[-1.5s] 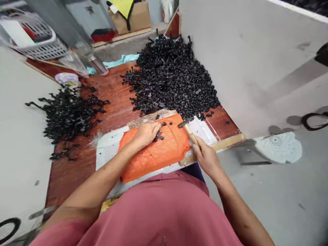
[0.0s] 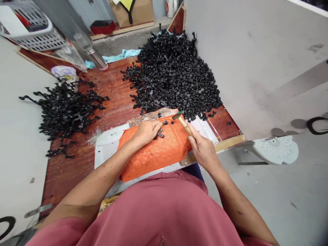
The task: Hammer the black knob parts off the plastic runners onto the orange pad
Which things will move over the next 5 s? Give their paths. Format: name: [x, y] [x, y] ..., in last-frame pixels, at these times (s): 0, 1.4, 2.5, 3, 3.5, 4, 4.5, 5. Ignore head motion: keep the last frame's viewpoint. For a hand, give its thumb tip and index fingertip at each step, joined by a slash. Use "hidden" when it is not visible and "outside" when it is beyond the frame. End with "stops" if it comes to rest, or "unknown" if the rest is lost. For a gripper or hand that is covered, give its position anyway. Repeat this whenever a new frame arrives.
wooden-handled hammer: [193, 139] [205, 137] [215, 145] stops
handful of black knobs: hidden hidden hidden [192, 97] [156, 125] [144, 140] [141, 142] [148, 140]
left hand: [162, 123]/[157, 133] [81, 90]/[77, 90] [176, 109]/[176, 107] [190, 93]/[189, 97] [156, 124]/[156, 125] [131, 141]/[137, 135] [126, 140]/[131, 136] [140, 143]/[142, 143]
right hand: [190, 137]/[188, 123] [201, 137]/[199, 129] [198, 118]/[206, 115] [181, 103]/[190, 95] [154, 133]/[153, 122] [162, 133]/[155, 128] [158, 142]/[156, 127] [158, 143]/[156, 137]

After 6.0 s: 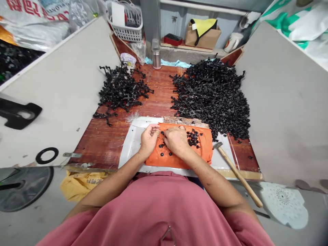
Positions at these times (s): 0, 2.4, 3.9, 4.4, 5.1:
handful of black knobs: [184, 139] [180, 138] [174, 140] stops
left hand: [159, 131]/[160, 128] [155, 134]/[158, 133] [162, 128]/[165, 128] [169, 132]/[170, 133] [168, 125]/[167, 128]
right hand: [165, 136]/[166, 138] [246, 147]/[245, 146] [169, 128]/[168, 130] [178, 128]/[177, 129] [172, 127]/[173, 129]

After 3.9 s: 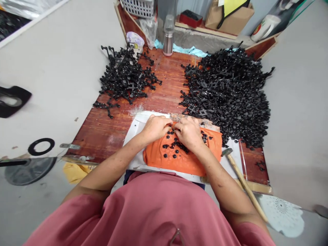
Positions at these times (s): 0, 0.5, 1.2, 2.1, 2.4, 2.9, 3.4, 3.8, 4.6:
handful of black knobs: [180, 142] [183, 143] [182, 143] [180, 140] [179, 140] [185, 138] stops
left hand: [168, 127]/[171, 127] [175, 132]/[176, 133] [176, 124]/[173, 126] [171, 140]/[168, 145] [164, 137]/[164, 140] [162, 142]/[161, 146] [164, 143]/[163, 145] [167, 143]/[165, 147] [161, 150]/[160, 151]
right hand: [176, 128]/[175, 129] [185, 129]/[184, 130] [179, 127]/[180, 129] [184, 142]/[184, 148] [182, 141]/[181, 144] [170, 147]/[171, 150] [174, 146]/[174, 150] [180, 151]/[178, 152] [170, 154]/[169, 156]

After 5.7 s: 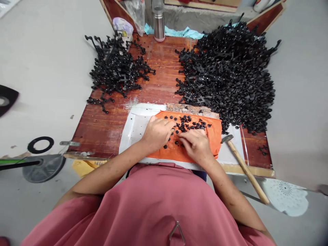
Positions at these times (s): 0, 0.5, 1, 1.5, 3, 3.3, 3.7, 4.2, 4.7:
handful of black knobs: [185, 126] [183, 129] [183, 128] [182, 131] [179, 132] [180, 132] [181, 131] [180, 131] [178, 130]
left hand: [172, 128]/[173, 129] [174, 119]/[174, 123] [177, 123]/[175, 126] [179, 116]/[179, 119] [176, 119]/[173, 123] [177, 122]/[176, 125] [178, 127]/[175, 130] [175, 132]/[174, 134] [170, 121]/[171, 124]
right hand: [180, 137]/[178, 137] [191, 132]/[188, 132] [181, 138]/[179, 137] [186, 118]/[185, 119] [181, 120]/[180, 122] [184, 122]/[182, 123] [185, 125]/[184, 127] [186, 128]/[183, 130] [184, 129]/[181, 131]

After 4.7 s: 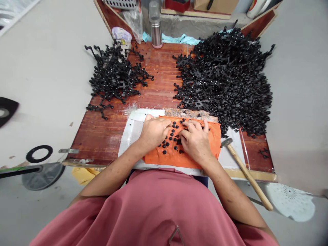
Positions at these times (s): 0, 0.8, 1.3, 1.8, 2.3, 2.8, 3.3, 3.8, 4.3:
handful of black knobs: [177, 135] [178, 135] [183, 134] [184, 132] [184, 131] [188, 134] [185, 133] [189, 132] [192, 133]
left hand: [169, 127]/[170, 129] [171, 134]/[170, 137] [174, 136]/[173, 140] [176, 143]/[176, 145] [173, 138]/[170, 144] [177, 149]/[173, 152] [169, 148]/[165, 149] [176, 146]/[173, 148] [181, 142]/[178, 145]
right hand: [183, 134]/[180, 135] [183, 131]/[181, 132] [185, 140]/[182, 140] [183, 144]/[182, 144] [182, 139]/[182, 140] [184, 152]/[181, 152] [181, 147]/[178, 147] [189, 148]/[184, 144] [191, 147]/[186, 148]

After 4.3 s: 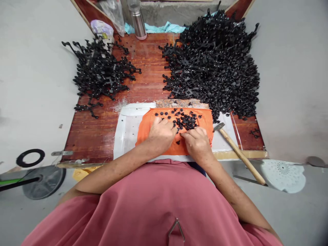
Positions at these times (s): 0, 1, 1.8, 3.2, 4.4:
left hand: [173, 131]/[171, 135] [169, 145]/[165, 145] [158, 140]/[156, 143] [174, 130]/[173, 134] [174, 130]/[172, 134]
right hand: [184, 135]/[180, 137] [178, 145]/[174, 147] [171, 152]/[166, 154] [177, 141]/[176, 143] [188, 139]/[184, 139]

